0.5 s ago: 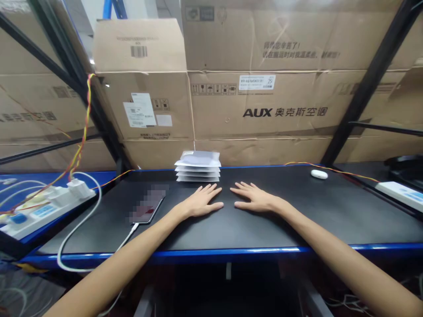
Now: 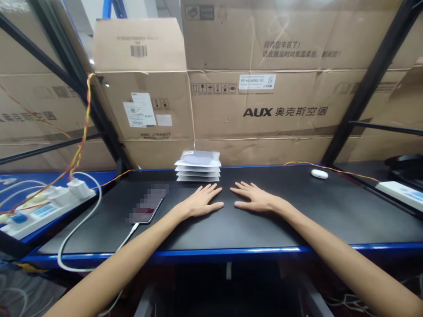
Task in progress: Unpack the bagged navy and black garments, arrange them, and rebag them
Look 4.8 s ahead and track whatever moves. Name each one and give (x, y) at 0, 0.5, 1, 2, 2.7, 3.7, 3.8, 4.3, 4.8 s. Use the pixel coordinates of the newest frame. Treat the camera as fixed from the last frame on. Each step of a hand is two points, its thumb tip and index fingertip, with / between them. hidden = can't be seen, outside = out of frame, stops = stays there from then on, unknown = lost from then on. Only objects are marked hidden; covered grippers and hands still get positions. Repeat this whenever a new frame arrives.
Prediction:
frosted plastic zip bag: (199, 158) (199, 158) (199, 158) (200, 159) (237, 191) (242, 186) (242, 186) (245, 185) (236, 183)

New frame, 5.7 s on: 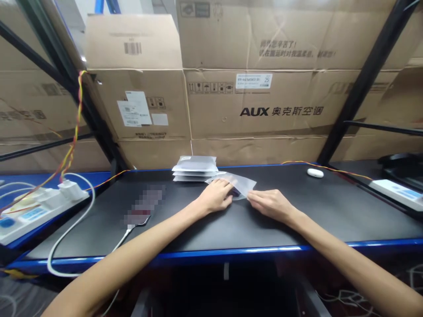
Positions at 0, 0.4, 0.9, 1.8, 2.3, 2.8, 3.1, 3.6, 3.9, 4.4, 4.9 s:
frosted plastic zip bag: (234, 184) (235, 182) (234, 183) (237, 173) stops
navy garment: (237, 195) (237, 191) (235, 209) (238, 201) (230, 195) (238, 200) (234, 194) (230, 193) (230, 195) (233, 196) (223, 199)
left hand: (231, 196)/(237, 182) (231, 192)/(236, 190) (221, 211)/(231, 210) (225, 206)/(234, 200) (211, 202)/(225, 197) (226, 213)/(237, 206) (235, 211)/(231, 204) (212, 187)/(207, 190) (203, 196)/(200, 193) (215, 192)/(216, 191) (182, 197)/(185, 198)
right hand: (251, 199)/(248, 200) (254, 196)/(257, 201) (260, 193)/(261, 197) (246, 181)/(244, 179) (247, 186)/(250, 196) (248, 187)/(253, 195) (241, 197)/(240, 188) (249, 203)/(243, 189) (256, 203)/(249, 188) (250, 202)/(244, 191) (259, 204)/(250, 192)

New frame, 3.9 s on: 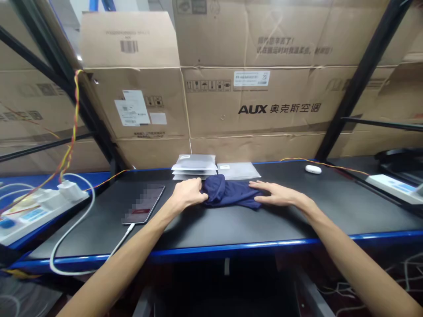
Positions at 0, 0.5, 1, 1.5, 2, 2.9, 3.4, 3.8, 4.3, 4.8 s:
navy garment: (229, 192) (232, 193) (223, 196) (226, 198) (226, 202) (228, 207) (229, 206) (226, 211) stops
left hand: (203, 194)/(200, 191) (215, 190)/(215, 188) (182, 195)/(185, 196) (202, 193)/(202, 190) (191, 223)/(195, 220) (210, 183)/(211, 182) (209, 184)/(211, 182) (221, 201)/(226, 186) (220, 204)/(225, 190) (190, 171)/(195, 162)
right hand: (256, 200)/(248, 185) (249, 199)/(244, 188) (258, 201)/(250, 189) (258, 196)/(257, 195) (273, 213)/(267, 215) (256, 185)/(254, 188) (255, 173)/(257, 176) (238, 197)/(232, 186) (237, 206)/(230, 190) (238, 206)/(231, 191)

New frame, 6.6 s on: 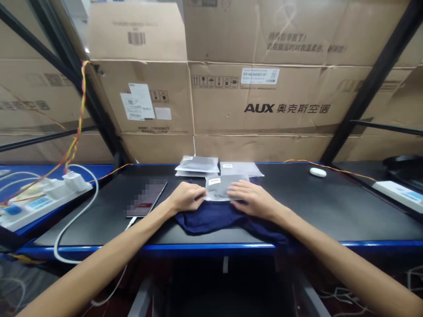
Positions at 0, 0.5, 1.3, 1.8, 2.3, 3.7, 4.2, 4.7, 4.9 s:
frosted plastic zip bag: (228, 188) (231, 186) (225, 184) (225, 184) (227, 185) (233, 180) (231, 177) (238, 175) (239, 168)
black garment: hidden hidden hidden (232, 191) (229, 193) (230, 214) stops
left hand: (203, 196)/(204, 197) (202, 196)/(204, 198) (191, 185)/(198, 187) (222, 198)/(232, 191) (223, 193)/(229, 192) (208, 210)/(228, 212) (211, 210)/(227, 212) (209, 206)/(230, 208) (207, 206)/(228, 207)
right hand: (232, 203)/(224, 196) (212, 200)/(212, 202) (255, 195)/(253, 198) (253, 196)/(251, 199) (252, 198)/(250, 200) (257, 188)/(247, 188) (254, 179)/(247, 182) (260, 178)/(255, 180) (261, 176)/(254, 174)

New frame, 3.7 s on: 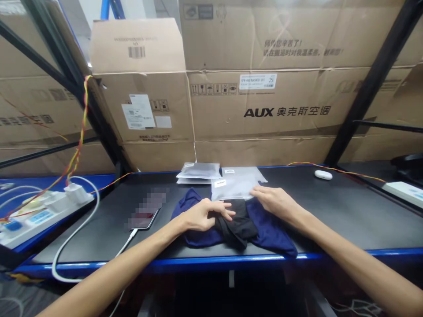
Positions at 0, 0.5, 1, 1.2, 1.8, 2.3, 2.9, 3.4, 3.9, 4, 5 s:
frosted plastic zip bag: (236, 188) (234, 185) (241, 181) (242, 175) stops
black garment: (235, 224) (235, 223) (238, 222) (235, 221) (238, 203) (241, 206) (248, 194) (257, 205) (246, 202) (240, 199) (233, 205)
left hand: (211, 221)/(233, 222) (214, 220)/(232, 222) (212, 216)/(234, 218) (210, 216)/(232, 217) (222, 206)/(233, 194) (222, 221)/(243, 202) (249, 198)/(248, 188) (260, 206)/(253, 207) (233, 192)/(226, 197) (223, 195)/(215, 202) (203, 189)/(199, 193)
right hand: (261, 195)/(251, 195) (258, 186)/(251, 188) (264, 184)/(258, 187) (265, 181)/(257, 180) (260, 196)/(251, 187) (267, 210)/(256, 198) (268, 208)/(257, 197) (270, 195)/(260, 188) (263, 212)/(257, 194) stops

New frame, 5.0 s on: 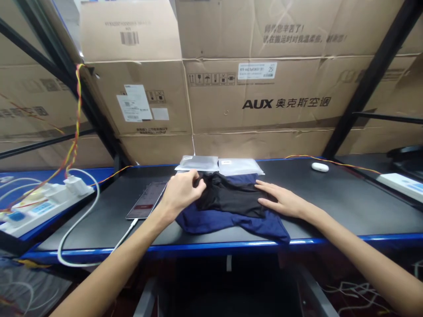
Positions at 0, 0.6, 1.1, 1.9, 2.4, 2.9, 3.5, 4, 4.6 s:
black garment: (231, 195) (225, 196) (225, 197) (225, 206) (229, 201) stops
left hand: (201, 180)/(197, 184) (192, 186)/(194, 179) (190, 186)/(192, 186) (208, 178)/(213, 175) (217, 172)/(215, 172) (219, 175)/(218, 169) (224, 209)/(230, 191) (222, 198)/(226, 188) (199, 165)/(204, 157)
right hand: (261, 202)/(254, 186) (261, 202)/(254, 189) (268, 196)/(266, 195) (261, 190)/(256, 182) (258, 169)/(259, 172) (254, 174)/(254, 174) (240, 207)/(232, 188) stops

